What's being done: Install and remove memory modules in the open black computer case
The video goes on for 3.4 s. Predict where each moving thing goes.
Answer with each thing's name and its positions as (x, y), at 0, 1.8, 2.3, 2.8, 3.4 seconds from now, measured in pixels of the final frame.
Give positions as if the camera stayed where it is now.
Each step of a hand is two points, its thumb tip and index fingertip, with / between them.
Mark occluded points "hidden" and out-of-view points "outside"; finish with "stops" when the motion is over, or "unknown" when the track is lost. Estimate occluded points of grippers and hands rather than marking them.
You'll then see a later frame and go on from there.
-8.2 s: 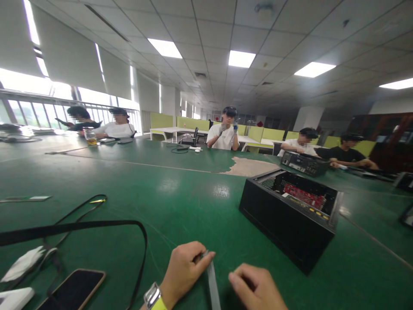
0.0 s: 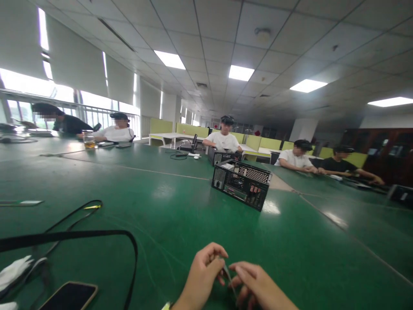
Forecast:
silver metal slot bracket: (228, 276) (231, 270) (229, 267) stops
black computer case with blue fan: hidden hidden (395, 242) (395, 242) (295, 214)
left hand: (224, 259)/(225, 258) (222, 272)/(216, 289) (221, 269)/(214, 286) (221, 271)/(211, 289) (216, 266)/(208, 285)

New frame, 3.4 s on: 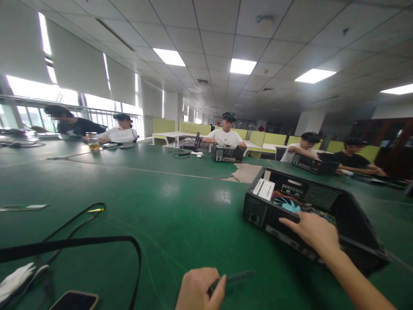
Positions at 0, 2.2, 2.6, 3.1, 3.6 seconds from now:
black computer case with blue fan: (307, 217) outside (315, 304) (314, 305) (314, 308)
left hand: (221, 276)/(213, 296) (297, 274)/(294, 271) (296, 271)/(290, 264) (285, 254)/(284, 254) (281, 271)/(283, 266)
right hand: (282, 218)/(298, 226) outside (307, 286)/(307, 283) (316, 299)/(305, 290) (316, 290)/(306, 281)

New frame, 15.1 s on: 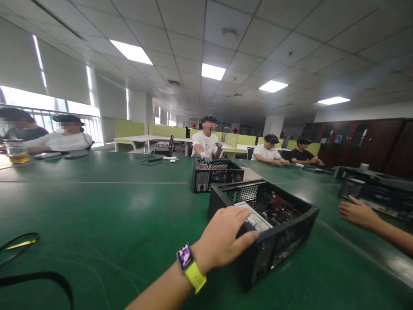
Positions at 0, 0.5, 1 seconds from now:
black computer case with black fan: (265, 226) (264, 226) (244, 252)
left hand: (258, 236)/(254, 214) (269, 260)/(260, 241) (237, 243)/(239, 241)

